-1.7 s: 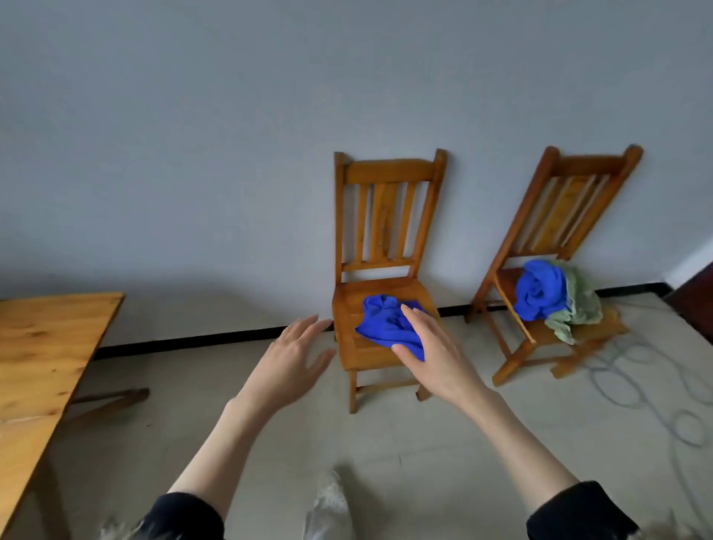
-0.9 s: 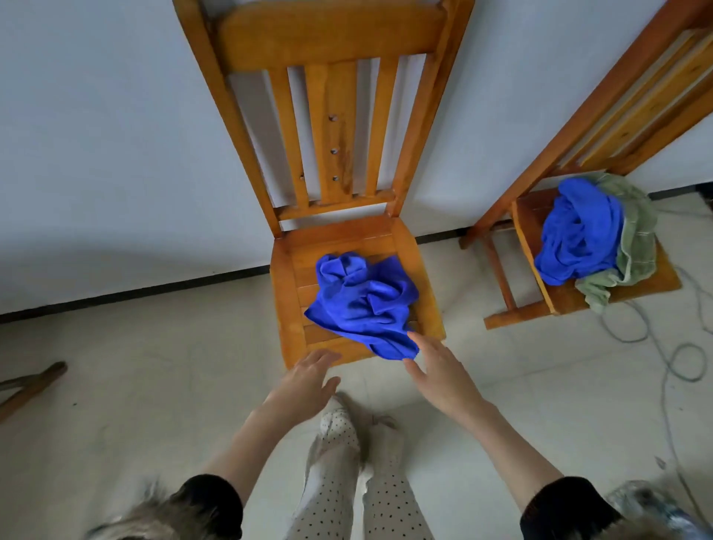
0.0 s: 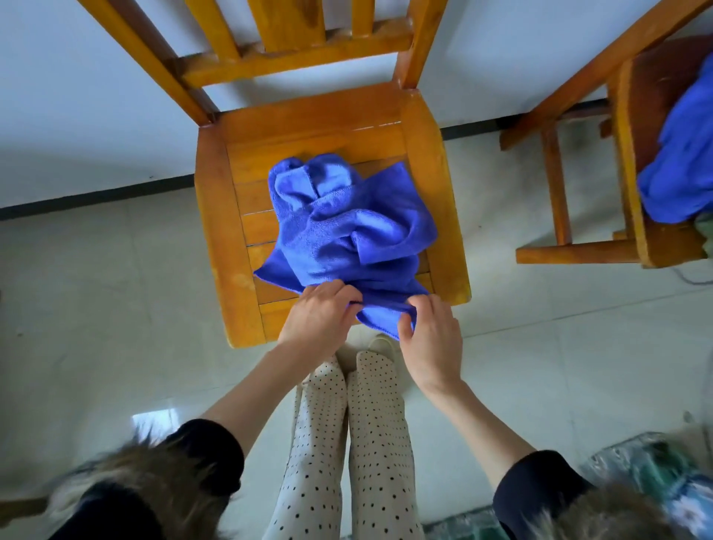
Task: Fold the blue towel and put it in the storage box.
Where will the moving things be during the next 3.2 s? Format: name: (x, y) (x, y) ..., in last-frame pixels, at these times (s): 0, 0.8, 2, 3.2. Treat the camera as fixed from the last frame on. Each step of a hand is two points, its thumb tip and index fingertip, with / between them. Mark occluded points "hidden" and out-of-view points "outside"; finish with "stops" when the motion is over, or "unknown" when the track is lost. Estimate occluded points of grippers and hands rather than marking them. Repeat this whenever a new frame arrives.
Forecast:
blue microfiber towel: (349, 236) outside hidden hidden

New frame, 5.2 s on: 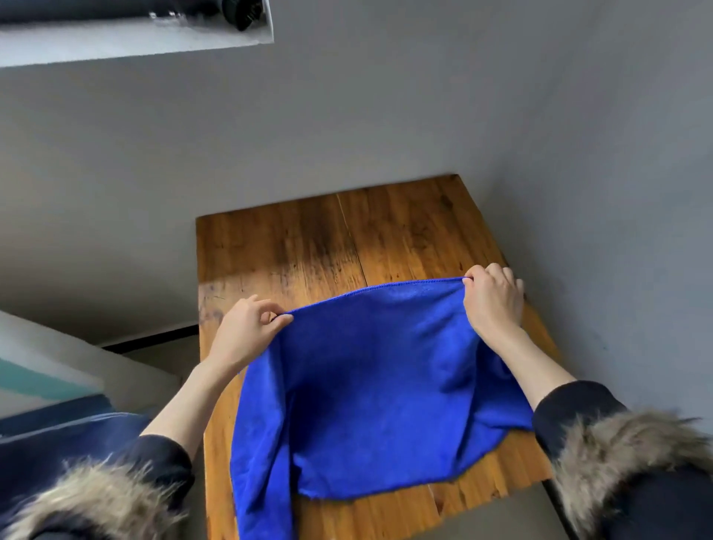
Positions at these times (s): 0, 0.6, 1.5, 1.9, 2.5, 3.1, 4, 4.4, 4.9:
blue microfiber towel: (373, 390) (360, 392) (315, 384) (313, 384) (316, 388) (341, 370) (367, 355) (376, 353) (380, 347)
left hand: (288, 312)/(286, 317) (259, 356)/(253, 340) (234, 320)/(233, 311) (225, 311)/(232, 309) (268, 348)/(265, 325) (282, 334)/(283, 305) (430, 354)/(432, 334) (433, 356)/(435, 333) (439, 338)/(438, 329)
right hand: (476, 274)/(474, 276) (353, 338)/(358, 325) (325, 356)/(339, 330) (324, 351)/(339, 331) (318, 357)/(338, 333) (345, 301)/(356, 277) (493, 332)/(501, 328) (500, 335)/(494, 325) (517, 309)/(512, 299)

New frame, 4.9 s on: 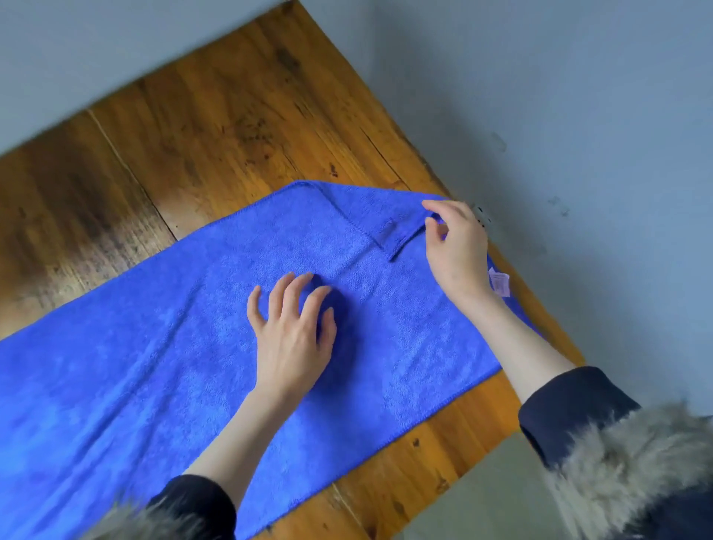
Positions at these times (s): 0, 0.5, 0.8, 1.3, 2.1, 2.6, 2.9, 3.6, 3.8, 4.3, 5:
blue microfiber towel: (234, 356) (342, 340) (348, 339) (434, 294) outside (211, 476) (240, 434) (238, 432) (236, 454) outside hidden
left hand: (322, 307)/(323, 289) (389, 251)/(389, 240) (387, 225)/(388, 224) (444, 50)/(457, 42) outside/(11, 333) (7, 459)/(39, 458) (50, 454)/(83, 441) (29, 462)/(76, 436) (54, 449)/(73, 444) unknown
right hand: (433, 217)/(424, 201) (518, 312)/(526, 309) (510, 313)/(520, 317) (709, 176)/(702, 173) outside outside outside outside outside outside unknown

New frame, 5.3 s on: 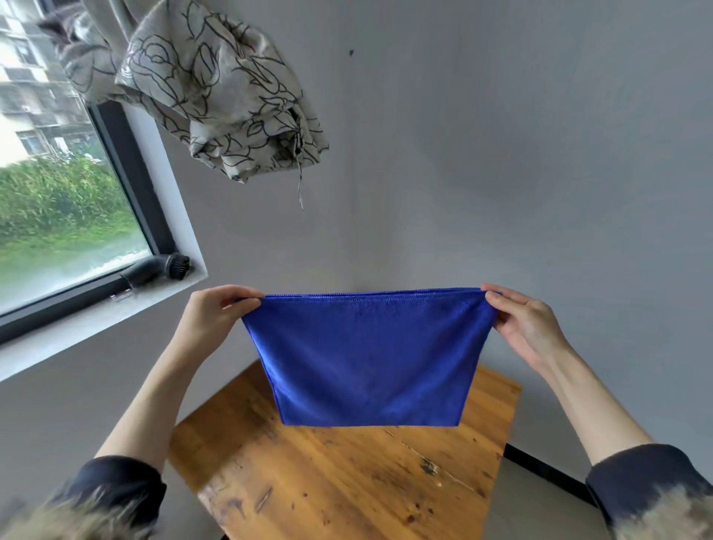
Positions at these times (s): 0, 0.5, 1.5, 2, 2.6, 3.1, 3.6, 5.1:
blue microfiber towel: (370, 359) (364, 387) (349, 371) (373, 521) (373, 509) (375, 517) (375, 515) (370, 488)
left hand: (253, 302)/(262, 296) (245, 310)/(251, 302) (245, 371)/(253, 371) (275, 528)/(279, 532) (285, 476)/(290, 477) (289, 477)/(294, 476) (349, 509)/(343, 483) outside
right hand: (485, 297)/(478, 288) (474, 291)/(469, 278) (442, 334)/(440, 332) (474, 480)/(470, 480) (444, 452)/(441, 449) (437, 449)/(435, 447) (399, 497)/(400, 467) outside/(350, 527)

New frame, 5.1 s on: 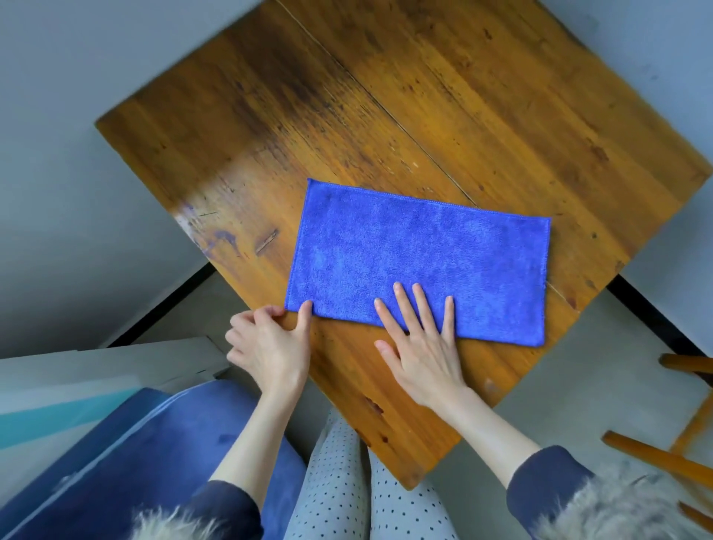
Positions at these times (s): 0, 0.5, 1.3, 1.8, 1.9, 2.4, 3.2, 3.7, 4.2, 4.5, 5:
blue microfiber towel: (419, 263) (386, 219) (446, 226) (453, 225) (450, 226) (450, 227) (453, 233) (454, 231) (443, 236) (444, 236) (452, 233)
left hand: (305, 301)/(280, 311) (269, 238)/(258, 250) (466, 291)/(468, 283) (497, 280)/(506, 275) (493, 291)/(502, 285) (497, 293)/(503, 288) (446, 216)/(437, 183) (434, 248)/(431, 215) (374, 218)/(374, 200) (391, 210)/(399, 218) (418, 206)/(414, 215)
right hand: (379, 339)/(382, 298) (348, 287)/(349, 248) (519, 276)/(500, 268) (510, 202)/(493, 228) (512, 196)/(499, 226) (505, 203)/(502, 204) (473, 230)/(480, 198) (474, 262)/(476, 228) (502, 233)/(508, 232) (492, 228)/(493, 238) (499, 221)/(494, 227)

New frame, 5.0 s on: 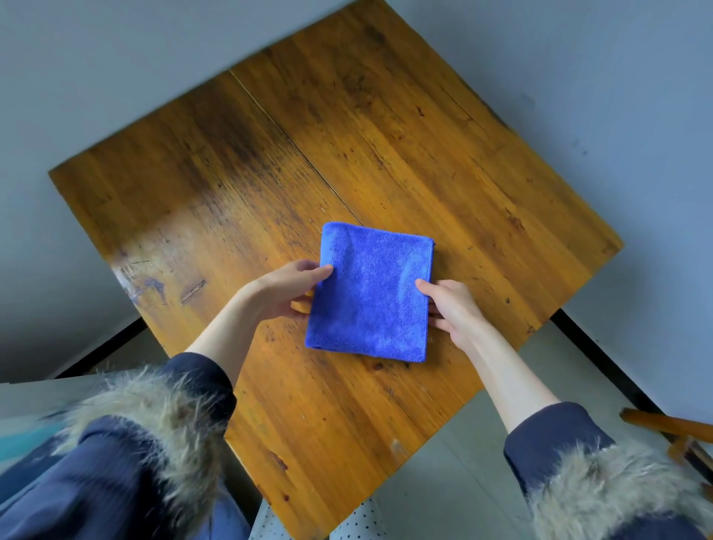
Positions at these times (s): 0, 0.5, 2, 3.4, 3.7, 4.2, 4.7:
blue microfiber towel: (371, 292) (354, 316) outside outside outside outside outside
left hand: (334, 266)/(336, 273) (309, 308)/(310, 300) outside outside outside outside unknown
right hand: (415, 282)/(413, 287) (403, 304)/(395, 291) outside outside outside outside outside

